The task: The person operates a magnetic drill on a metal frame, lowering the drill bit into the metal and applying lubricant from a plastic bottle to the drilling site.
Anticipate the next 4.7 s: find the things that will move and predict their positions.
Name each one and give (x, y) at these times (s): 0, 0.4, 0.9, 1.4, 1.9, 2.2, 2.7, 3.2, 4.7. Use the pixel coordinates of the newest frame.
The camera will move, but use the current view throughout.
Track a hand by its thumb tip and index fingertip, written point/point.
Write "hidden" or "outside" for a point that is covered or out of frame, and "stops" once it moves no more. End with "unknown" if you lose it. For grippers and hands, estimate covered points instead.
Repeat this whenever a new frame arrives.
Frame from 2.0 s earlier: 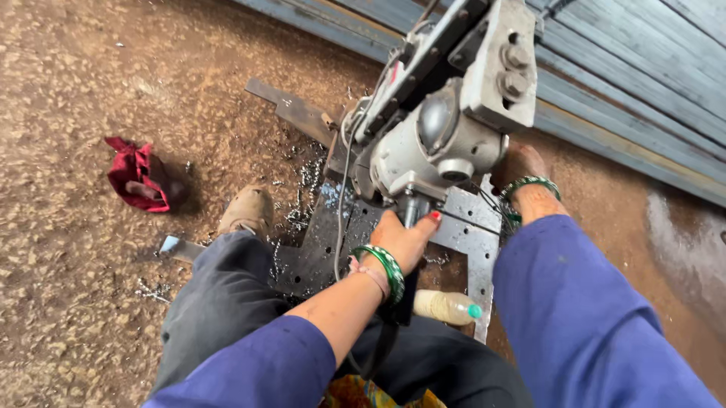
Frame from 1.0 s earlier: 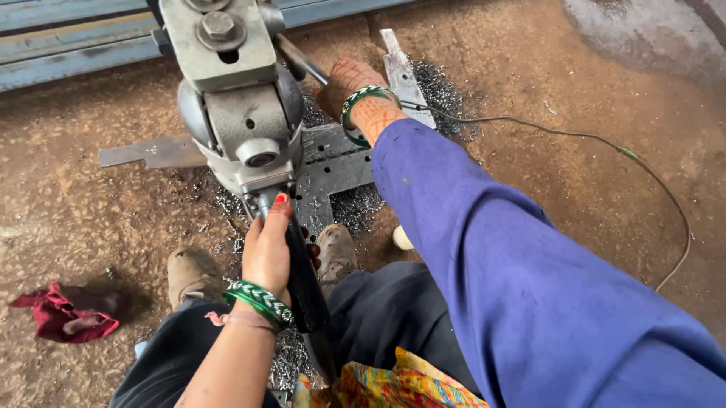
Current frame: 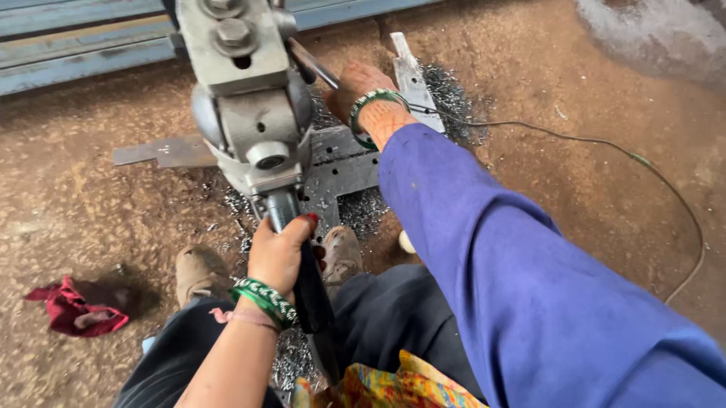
right hand: (339, 101)/(354, 102) (331, 104)/(350, 101) (326, 93)/(353, 88) (325, 99)/(354, 87) (326, 92)/(352, 89) (323, 93)/(352, 87) (328, 99)/(358, 93) (328, 88)/(353, 95) (325, 98)/(353, 105)

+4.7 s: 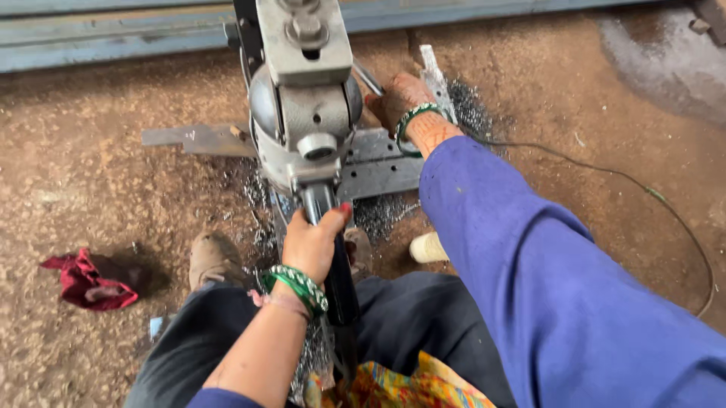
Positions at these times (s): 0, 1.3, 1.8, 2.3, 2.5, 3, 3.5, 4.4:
left hand: (340, 206)/(334, 213) (325, 191)/(325, 206) (320, 190)/(318, 204) (314, 184)/(320, 203) (316, 188)/(317, 206) (316, 185)/(322, 204) (330, 188)/(334, 206) (336, 184)/(335, 203)
right hand: (364, 99)/(389, 110) (375, 109)/(385, 113) (396, 109)/(389, 105) (372, 102)/(391, 112) stops

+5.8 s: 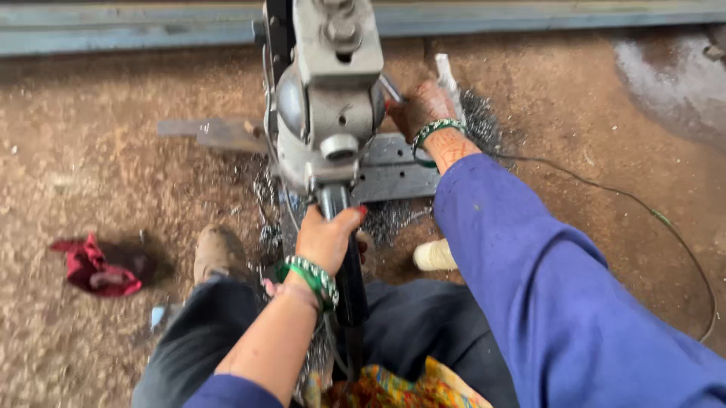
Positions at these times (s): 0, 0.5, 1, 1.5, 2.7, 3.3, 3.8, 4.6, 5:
right hand: (390, 105)/(411, 111) (385, 112)/(409, 119) (388, 104)/(412, 115) (389, 112)/(413, 118) (386, 117)/(406, 125) (388, 117)/(402, 122) (385, 105)/(404, 112) (387, 115)/(402, 119) (386, 116)/(400, 119)

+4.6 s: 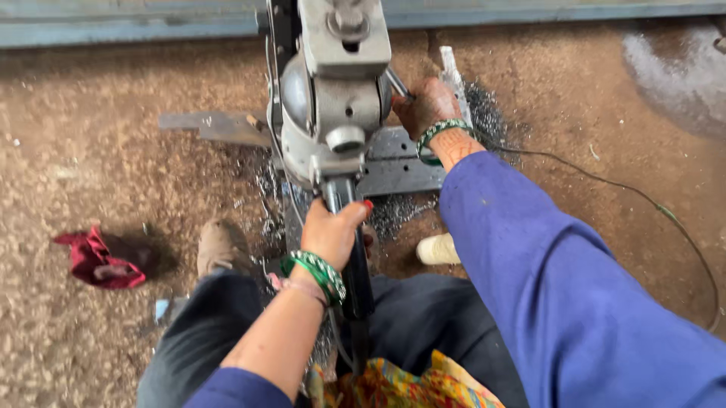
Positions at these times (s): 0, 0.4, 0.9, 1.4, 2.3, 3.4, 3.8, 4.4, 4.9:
steel drill feed lever: (398, 84) (395, 92) (398, 81) (393, 90) (376, 79) (377, 73) (381, 74) (380, 73) (375, 83)
left hand: (360, 205)/(348, 209) (362, 206)/(351, 210) (361, 208)/(349, 211) (361, 209)/(349, 213) (352, 212)/(343, 214) stops

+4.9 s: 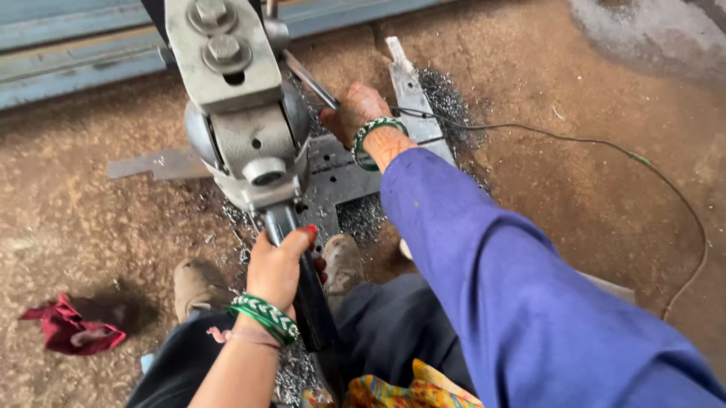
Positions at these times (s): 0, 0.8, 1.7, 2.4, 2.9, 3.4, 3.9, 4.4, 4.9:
steel drill feed lever: (312, 80) (318, 69) (315, 62) (322, 72) (323, 74) (331, 78) (322, 69) (310, 76) (318, 62)
left hand: (309, 225)/(305, 226) (307, 217)/(303, 216) (306, 214)/(303, 215) (304, 210)/(303, 213) (306, 213)/(302, 215) (306, 209)/(300, 213) (307, 215)/(301, 217) (305, 216)/(302, 220) (312, 216)/(303, 218)
right hand: (320, 104)/(345, 107) (324, 107)/(340, 105) (329, 101)/(345, 105) (330, 106)/(344, 112) (326, 93)/(349, 100) (337, 108)/(346, 110) (326, 93)/(351, 104) (319, 103)/(338, 105) (335, 102)/(348, 104)

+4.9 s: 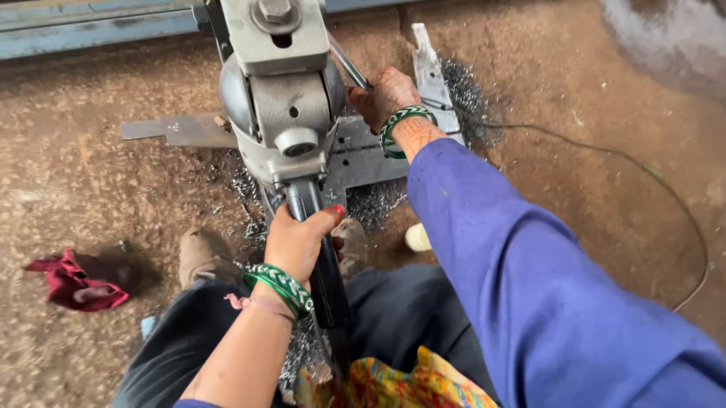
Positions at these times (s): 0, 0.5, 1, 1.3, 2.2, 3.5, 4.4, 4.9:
left hand: (338, 216)/(327, 217) (335, 213)/(311, 215) (317, 198)/(308, 224) (325, 206)/(311, 227) (338, 227)/(310, 232) (333, 223)/(313, 225) stops
right hand: (362, 105)/(374, 108) (373, 89)/(374, 97) (378, 113)/(388, 102) (400, 126)/(408, 119) (396, 131)/(407, 129) (385, 118)/(392, 125) (387, 122)/(394, 123) (381, 120)/(384, 124)

